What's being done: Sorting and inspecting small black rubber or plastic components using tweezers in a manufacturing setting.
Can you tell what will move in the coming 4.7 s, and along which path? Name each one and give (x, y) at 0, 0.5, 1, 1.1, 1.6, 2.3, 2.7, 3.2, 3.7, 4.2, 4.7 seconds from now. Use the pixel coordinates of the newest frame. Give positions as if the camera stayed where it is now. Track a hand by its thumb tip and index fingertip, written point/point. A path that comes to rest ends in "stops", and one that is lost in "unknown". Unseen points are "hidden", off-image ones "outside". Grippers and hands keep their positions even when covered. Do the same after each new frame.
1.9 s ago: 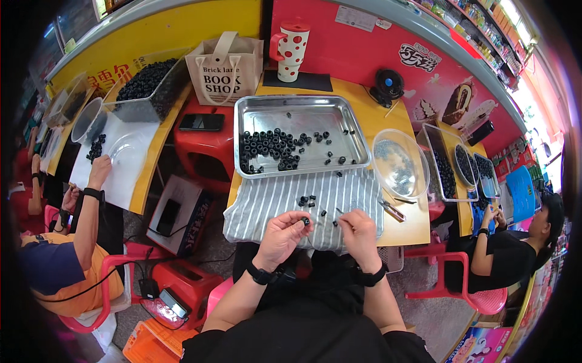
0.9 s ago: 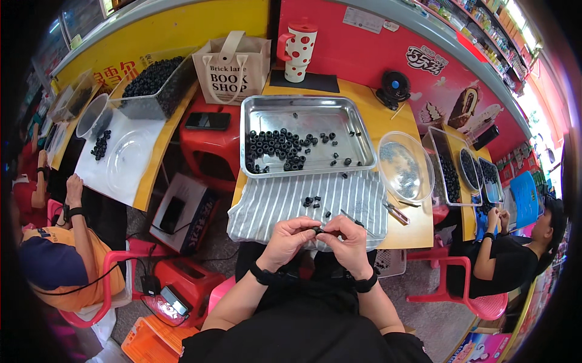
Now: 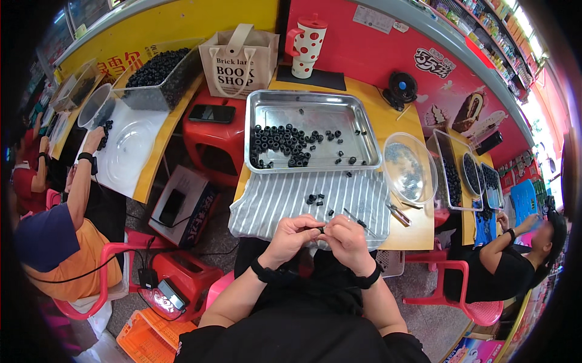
black plastic ring component: (321, 230) hidden hidden hidden (309, 220) (319, 228) (324, 233) hidden hidden hidden (342, 228)
left hand: (317, 232)/(325, 225) (318, 231)/(329, 224) (311, 226)/(326, 230) (310, 225)/(324, 230) (304, 212)/(316, 217) (311, 219)/(325, 208) (318, 225)/(324, 228) (326, 219)/(333, 230) (361, 253)/(359, 228) (347, 256)/(351, 243) (336, 233)/(336, 222)
right hand: (321, 236)/(331, 236) (319, 236)/(330, 237) (316, 234)/(325, 232) (313, 235)/(324, 232) (318, 240)/(336, 243) (324, 231)/(322, 228) (328, 234)/(325, 233) (332, 228)/(335, 227) (323, 238)/(322, 228) (323, 235)/(322, 232) (349, 223)/(344, 225)

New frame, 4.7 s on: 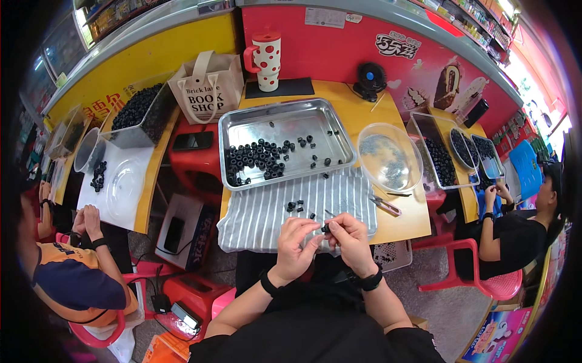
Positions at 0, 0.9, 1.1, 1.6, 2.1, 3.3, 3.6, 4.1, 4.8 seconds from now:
black plastic ring component: (291, 205) (291, 205) (291, 205) (291, 205) (289, 211) (297, 224) (300, 226) (297, 231) (291, 227)
small black plastic insert: hidden hidden hidden hidden hidden (291, 205) (291, 205) (291, 205) (311, 216)
thin metal rod: hidden (308, 240) (304, 237) (293, 227) (285, 215) hidden hidden hidden hidden
left hand: (319, 235)/(316, 224) (314, 238)/(314, 229) (291, 223)/(292, 219) (284, 215)/(285, 212) (284, 216)/(285, 212) (290, 225)/(297, 218) (295, 228)/(301, 218) (292, 232)/(298, 222) (288, 228)/(294, 219)
right hand: (331, 223)/(327, 226) (422, 190)/(420, 187) (439, 181)/(438, 176) (317, 221)/(317, 215) (298, 209)/(295, 206) (340, 209)/(342, 206) (307, 228)/(307, 226) (303, 218)/(307, 223) (313, 208)/(314, 208)

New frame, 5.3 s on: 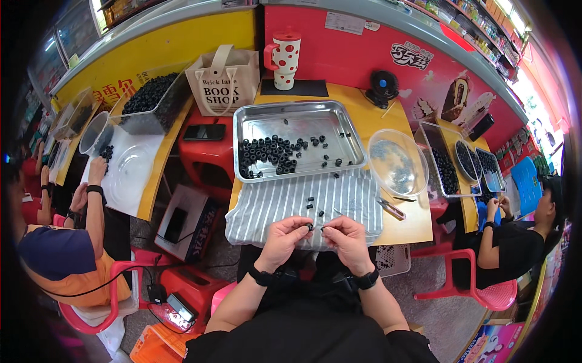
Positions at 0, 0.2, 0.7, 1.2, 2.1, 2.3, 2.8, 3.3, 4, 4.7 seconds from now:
black plastic ring component: (310, 227) (312, 229) (314, 231) (314, 233) (314, 231) (314, 231) (304, 224) (303, 225) (317, 234) (330, 229)
left hand: (304, 229)/(310, 220) (306, 231)/(312, 223) (310, 233)/(317, 225) (311, 236)/(318, 228) (311, 233)/(319, 225) (310, 235)/(318, 224) (299, 226)/(312, 220) (296, 225)/(309, 217) (310, 231)/(314, 230) (321, 228)/(325, 225)
right hand: (327, 229)/(326, 228) (321, 230)/(321, 229) (318, 236)/(320, 235) (317, 239)/(320, 236) (312, 238)/(321, 234) (312, 237)/(321, 235) (309, 236)/(321, 236) (311, 231)/(313, 225) (319, 235)/(316, 231) (331, 231)/(332, 227)

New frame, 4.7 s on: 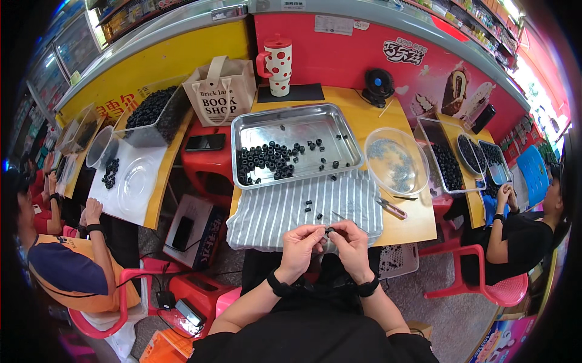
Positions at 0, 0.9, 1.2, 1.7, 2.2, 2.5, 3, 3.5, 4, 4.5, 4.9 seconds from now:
left hand: (319, 231)/(324, 227) (324, 231)/(327, 230) (324, 234)/(328, 232) (324, 238)/(329, 233) (350, 245)/(351, 227) (348, 244)/(351, 235) (337, 235)/(341, 228) (325, 224)/(331, 214) (321, 225)/(325, 216) (357, 256)/(359, 243) (351, 252)/(355, 243)
right hand: (330, 233)/(330, 229) (334, 235)/(332, 229) (330, 236)/(332, 231) (330, 232)/(331, 231) (324, 241)/(323, 233) (325, 245)/(322, 230) (319, 235)/(316, 231) (325, 237)/(325, 233) (328, 238)/(329, 231) (328, 244)/(326, 239) (328, 244)/(326, 240)

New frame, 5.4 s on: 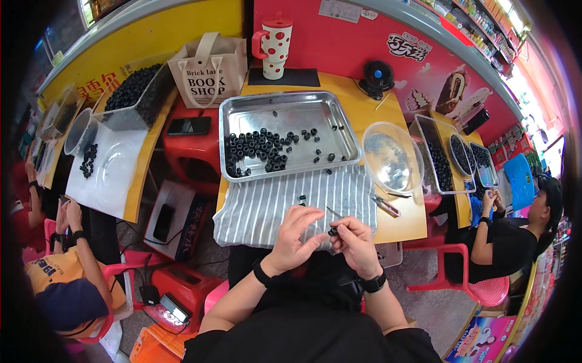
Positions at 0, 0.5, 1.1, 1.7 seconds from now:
black plastic ring component: (333, 231) (328, 245) hidden hidden
left hand: (325, 236)/(322, 214) (330, 252)/(328, 239) (278, 204)/(284, 204) (278, 210)/(284, 204)
right hand: (338, 227)/(331, 226) (333, 242)/(327, 243) (391, 208)/(389, 207) (295, 192)/(293, 184)

